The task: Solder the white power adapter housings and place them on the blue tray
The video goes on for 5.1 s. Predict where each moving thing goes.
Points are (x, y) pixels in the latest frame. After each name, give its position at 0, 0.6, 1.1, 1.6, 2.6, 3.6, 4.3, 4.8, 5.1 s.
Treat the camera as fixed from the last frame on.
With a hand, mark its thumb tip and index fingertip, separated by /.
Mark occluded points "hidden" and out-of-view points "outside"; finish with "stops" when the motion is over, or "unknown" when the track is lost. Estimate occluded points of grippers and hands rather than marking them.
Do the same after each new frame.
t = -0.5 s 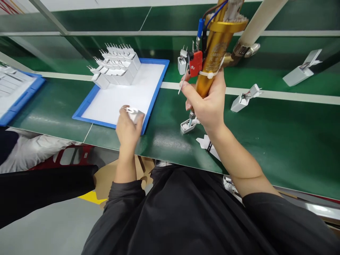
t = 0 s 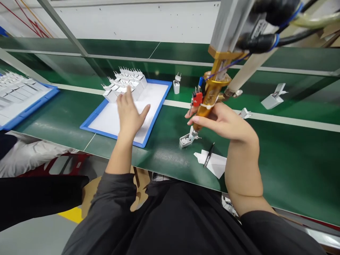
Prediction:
gold dispensing tool with red switch: (209, 99) (219, 99) (222, 99) (193, 97) (194, 111) hidden (193, 115) (192, 110) (192, 107)
white power adapter: (177, 86) (177, 77) (169, 135) (170, 150) (168, 157) (169, 159) (176, 159) (177, 158) (163, 150)
left hand: (152, 107)/(131, 87) (175, 84)/(171, 77) (169, 142)/(166, 125) (168, 152)/(169, 145) (176, 159)/(171, 150) (177, 161)/(171, 151) (187, 162)/(178, 152) (186, 160)/(179, 152) (169, 155)/(164, 147)
right hand: (194, 120)/(190, 116) (208, 117)/(204, 120) (209, 127)/(203, 124) (178, 121)/(172, 117) (158, 135)/(175, 111) unknown

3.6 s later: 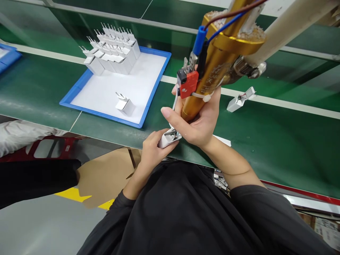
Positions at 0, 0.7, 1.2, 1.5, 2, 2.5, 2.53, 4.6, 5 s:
gold dispensing tool with red switch: hidden (210, 80) (211, 71) (212, 65) (216, 62) (217, 59) (217, 59) (202, 62) (217, 52)
white power adapter: (169, 139) (176, 139) (177, 138) (162, 130) (160, 127) (160, 129) (160, 129) (130, 106) (130, 106)
left hand: (175, 142)/(170, 132) (186, 142)/(177, 133) (185, 141)/(177, 133) (167, 136)/(161, 128) (163, 125)/(161, 116) (162, 131)/(161, 119) (163, 131)/(161, 121) unknown

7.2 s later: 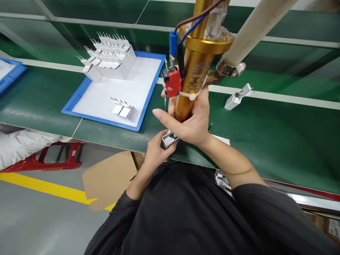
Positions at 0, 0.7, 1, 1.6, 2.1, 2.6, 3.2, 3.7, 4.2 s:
gold dispensing tool with red switch: (193, 76) (194, 81) (195, 78) (199, 71) (199, 67) (193, 69) (221, 64) (196, 48) (183, 79)
white power adapter: (169, 140) (176, 140) (176, 141) (160, 134) (159, 130) (158, 134) (150, 124) stops
white power adapter: (183, 121) (183, 121) (183, 121) (183, 121) (183, 121) (183, 121) (183, 121) (176, 126) (166, 139)
left hand: (174, 144)/(172, 133) (185, 143)/(177, 135) (185, 142)/(178, 133) (167, 138)/(162, 127) (160, 134)/(160, 121) (163, 134)/(159, 128) (186, 131)/(188, 115) (179, 132)/(173, 124) (172, 140)/(166, 132)
right hand: (153, 113)/(172, 97) (164, 113)/(175, 100) unknown

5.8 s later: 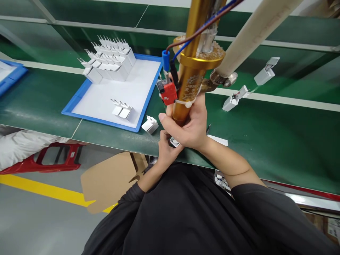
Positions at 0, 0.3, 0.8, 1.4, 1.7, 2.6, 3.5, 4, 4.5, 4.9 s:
gold dispensing tool with red switch: (189, 85) (191, 84) (194, 79) (192, 82) (192, 82) (199, 71) (197, 72) (197, 74) (201, 74) (203, 72)
white power adapter: (150, 125) (150, 125) (150, 125) (150, 125) (150, 125) (150, 125) (150, 125) (126, 127) (75, 91) (84, 71)
white power adapter: (175, 142) (176, 140) (168, 139) (168, 139) (167, 140) (166, 136) (164, 136) (139, 129) (87, 95) (96, 75)
left hand: (184, 141)/(174, 136) (185, 141)/(175, 135) (173, 143)/(169, 133) (173, 143)/(168, 133) (173, 142)/(169, 133) (166, 138)/(167, 125) (168, 137)/(162, 123) (128, 123)/(123, 109) (91, 92)/(47, 74) (109, 83)/(84, 60)
right hand: (162, 114)/(170, 100) (161, 115)/(171, 104) (155, 117)/(161, 99) (159, 111)/(167, 97) (159, 113)/(168, 99) (167, 97)/(181, 89) (167, 97)/(180, 88) (169, 99)/(185, 93) (168, 100)/(184, 87) (172, 93)/(186, 84)

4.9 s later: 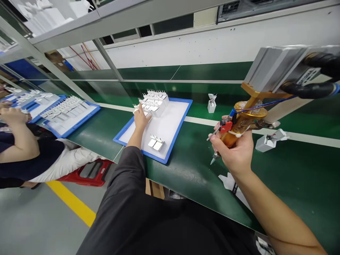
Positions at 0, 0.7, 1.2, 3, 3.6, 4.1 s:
gold dispensing tool with red switch: (242, 124) (243, 124) (241, 125) (245, 111) (234, 131) (233, 131)
white power adapter: (152, 142) (152, 142) (149, 124) (154, 118) stops
white power adapter: (159, 145) (159, 145) (154, 126) (158, 119) stops
white power adapter: (212, 106) (212, 106) (212, 106) (211, 170) (213, 179) (218, 183)
left hand: (151, 117)/(139, 103) (149, 118)/(139, 113) (157, 129)/(145, 112) (195, 173)/(199, 160) (204, 176)/(199, 167) (207, 179)/(202, 168)
right hand: (211, 137)/(225, 131) (211, 137)/(224, 130) (213, 137)/(225, 129) (219, 127)/(229, 117) (199, 152)/(212, 136) (203, 150)/(209, 134)

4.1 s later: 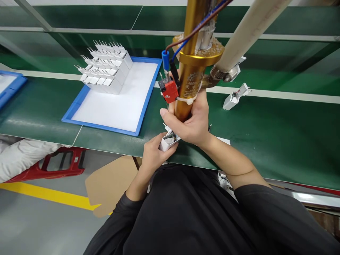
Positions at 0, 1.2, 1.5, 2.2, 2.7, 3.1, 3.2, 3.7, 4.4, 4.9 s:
gold dispensing tool with red switch: (190, 81) hidden hidden (199, 67) (198, 67) (197, 67) (198, 66) (204, 57) (211, 50) (208, 53)
white power adapter: (169, 142) (174, 143) (174, 142) (160, 132) (162, 133) (165, 131) (167, 131) (125, 112) (112, 107) (112, 107)
white power adapter: (235, 72) (235, 72) (235, 72) (235, 72) (235, 72) (235, 72) (235, 72) (235, 72) (164, 54) (169, 77)
left hand: (176, 144)/(171, 135) (188, 143)/(178, 137) (188, 142)/(180, 134) (167, 131)/(165, 125) (162, 134)/(162, 121) (168, 134)/(163, 126) (170, 134)/(162, 124) (134, 115)/(121, 106) (162, 69)/(149, 49) (164, 88)/(159, 64)

